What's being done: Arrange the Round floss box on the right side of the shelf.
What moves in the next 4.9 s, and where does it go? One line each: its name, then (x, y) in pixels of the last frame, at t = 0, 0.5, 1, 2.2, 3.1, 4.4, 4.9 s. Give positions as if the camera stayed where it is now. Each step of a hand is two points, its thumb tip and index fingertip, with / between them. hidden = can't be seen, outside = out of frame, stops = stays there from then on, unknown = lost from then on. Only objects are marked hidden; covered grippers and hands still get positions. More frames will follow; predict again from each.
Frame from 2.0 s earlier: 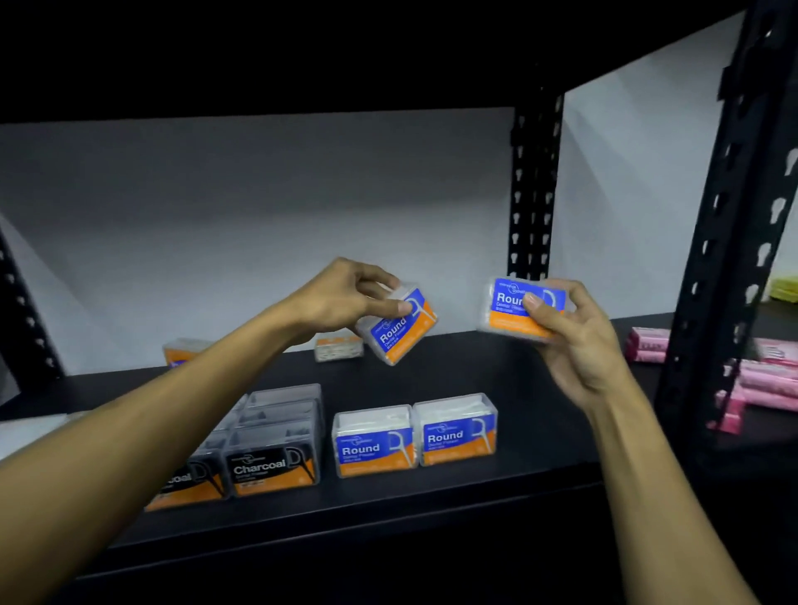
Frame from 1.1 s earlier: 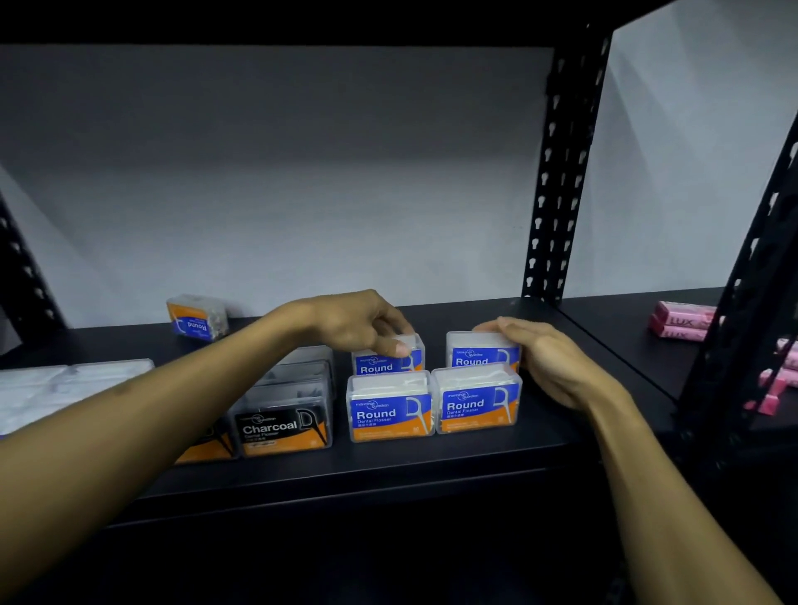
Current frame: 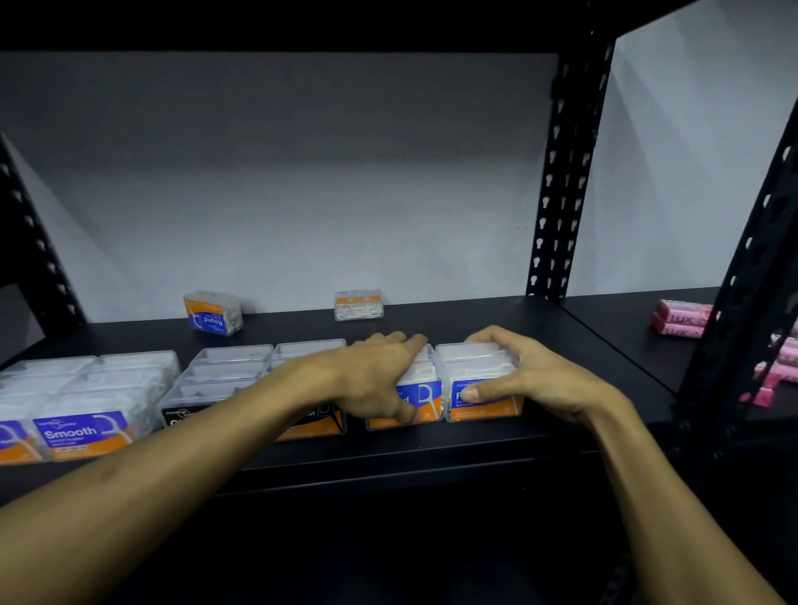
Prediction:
Round floss box: (420, 357) (425, 359) (399, 358) stops
Round floss box: (213, 313) (213, 313) (213, 313) (243, 326) (378, 334) (398, 282) (377, 272)
Round floss box: (359, 304) (359, 304) hidden (356, 308) (475, 322) (498, 292) (495, 298)
left hand: (422, 413)/(427, 335) (427, 423)/(429, 348) (405, 322)/(396, 270) (258, 326)/(257, 308) (398, 337)/(396, 313) (406, 261)/(388, 264) (384, 257)/(378, 248)
right hand: (466, 401)/(461, 355) (462, 399)/(463, 356) (456, 314)/(465, 293) (353, 322)/(358, 289) (471, 324)/(458, 295) (501, 288)/(504, 277) (498, 290)/(507, 279)

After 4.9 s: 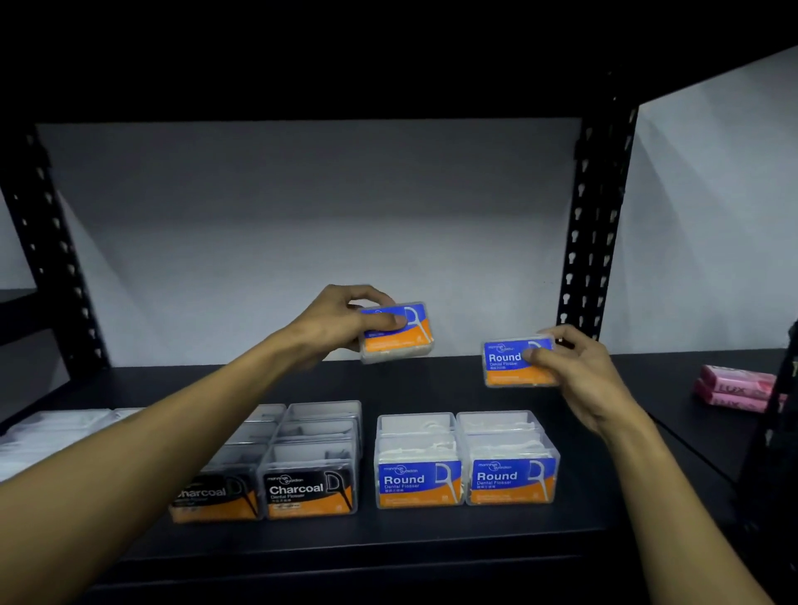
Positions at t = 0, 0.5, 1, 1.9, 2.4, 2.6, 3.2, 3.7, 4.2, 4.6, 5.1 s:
Round floss box: (415, 427) (415, 427) (415, 427) (415, 427) (415, 427) (415, 427) (441, 427) (441, 425) (428, 421) (428, 421) (451, 422)
Round floss box: (499, 424) (499, 424) (499, 424) (499, 424) (499, 424) (499, 424) (496, 424) (494, 426) (479, 432) (479, 432) (493, 426)
Round floss box: (395, 332) (404, 374) (412, 396) (415, 405) (423, 408) (431, 405) (440, 406) (441, 406) (425, 404) (425, 404) (449, 404)
Round floss box: (520, 362) (514, 381) (511, 395) (487, 405) (487, 405) (485, 406) (486, 407) (485, 407) (479, 408) (479, 408) (488, 410)
Round floss box: (418, 475) (418, 475) (418, 475) (418, 475) (418, 475) (418, 475) (419, 477) (419, 478) (411, 482) (411, 482) (434, 475)
left hand: (403, 317)/(398, 307) (413, 374)/(412, 352) (428, 381)/(422, 383) (422, 392)/(428, 397) (461, 385)/(440, 381) (472, 463)/(444, 373) (464, 499)/(443, 396) (466, 498)/(444, 398) (468, 475)/(438, 357) (260, 434)/(274, 378) (435, 399)/(407, 390)
right hand: (523, 354)/(533, 341) (522, 378)/(519, 359) (517, 368)/(504, 378) (506, 341)/(475, 405) (512, 365)/(483, 389) (508, 426)/(489, 382) (486, 471)/(492, 386) (484, 468)/(491, 397) (494, 432)/(498, 359) (470, 394)/(483, 356) (536, 385)/(514, 396)

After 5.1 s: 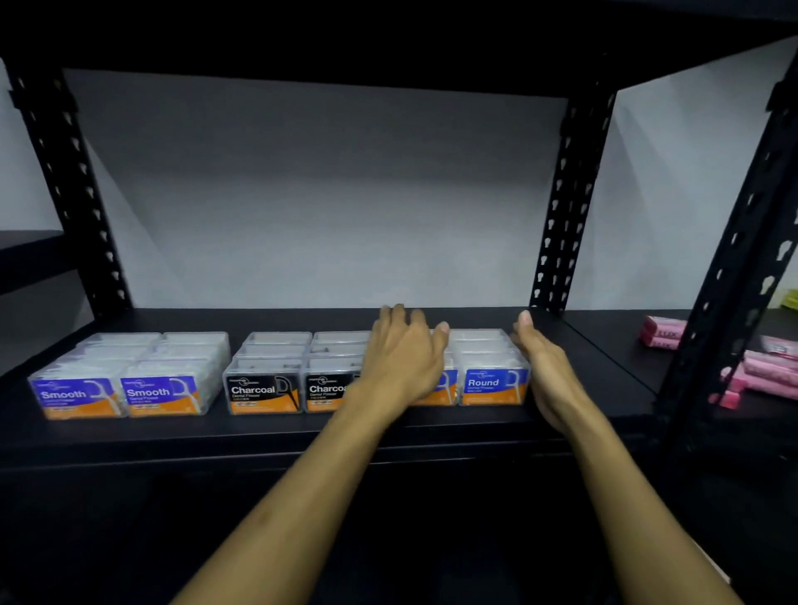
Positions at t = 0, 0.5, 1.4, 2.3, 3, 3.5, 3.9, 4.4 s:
Round floss box: (448, 349) (446, 348) (465, 348) (451, 353) (482, 359) (470, 358) stops
Round floss box: (483, 348) (488, 348) (512, 348) (508, 353) (523, 357) (516, 356) stops
Round floss box: (446, 336) (435, 334) (464, 335) (449, 340) (480, 346) (469, 345) stops
Round floss box: (479, 336) (483, 336) (506, 337) (502, 341) (517, 343) (510, 343) stops
Round floss box: (435, 384) (428, 385) (454, 382) (461, 389) stops
Round floss box: (491, 379) (494, 380) (520, 381) (520, 387) (534, 394) stops
left hand: (440, 323)/(415, 322) (446, 337)/(414, 329) (459, 306)/(438, 307) (456, 348)/(420, 333) (499, 318)/(441, 288) (493, 412)/(473, 339) stops
right hand: (517, 315)/(499, 326) (511, 314)/(483, 339) (546, 312)/(513, 337) (522, 324)/(526, 324) (534, 383)/(534, 320) (511, 402)/(512, 327) stops

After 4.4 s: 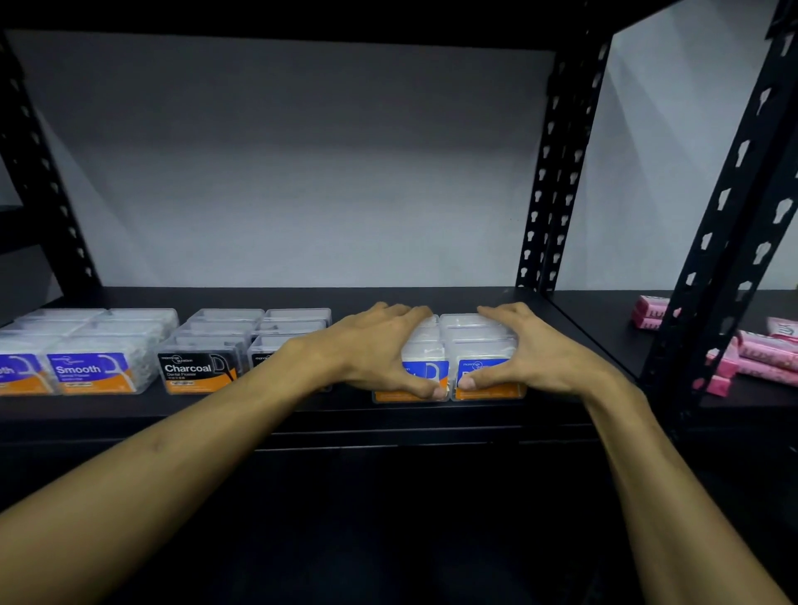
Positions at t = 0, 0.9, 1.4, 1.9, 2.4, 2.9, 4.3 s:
Round floss box: (489, 373) (512, 373) stops
block of Charcoal floss boxes: (252, 352) (252, 352) (248, 351) (244, 351) (237, 361) stops
left hand: (442, 393)/(432, 319) (207, 299)/(184, 277) (215, 313)/(203, 309) (208, 313)/(188, 302) (201, 320)/(180, 308) (208, 293)/(192, 292) (215, 394)/(240, 303)
right hand: (464, 386)/(477, 309) (260, 280)/(318, 269) (305, 302)/(307, 317) (290, 317)/(290, 320) (287, 322)/(282, 325) (275, 295)/(325, 288) (255, 395)/(282, 304)

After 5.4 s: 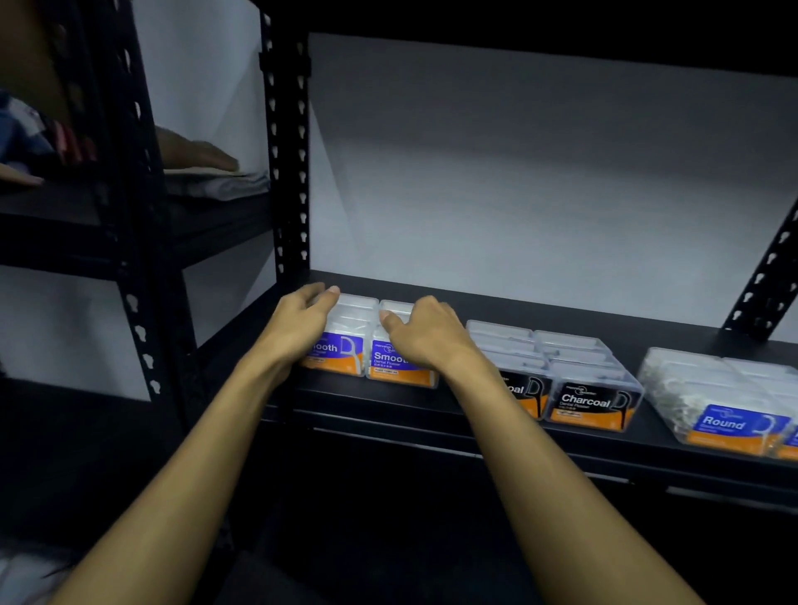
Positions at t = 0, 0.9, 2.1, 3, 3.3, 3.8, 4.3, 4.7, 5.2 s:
block of Smooth floss boxes: (372, 339) (362, 340) (358, 348) stops
left hand: (337, 286)/(327, 283) (319, 291)/(324, 297) (303, 291)/(297, 284) (344, 361)/(346, 293) (348, 358)/(345, 282) (492, 363)/(475, 292) (536, 406)/(521, 311) (538, 404)/(526, 315) (538, 404)/(526, 319)
right hand: (380, 308)/(413, 315) (391, 297)/(435, 301) (386, 304)/(438, 293) (384, 382)/(384, 336) (381, 377)/(382, 310) (552, 368)/(541, 296) (585, 408)/(558, 316) (554, 392)/(555, 314) (550, 392)/(552, 322)

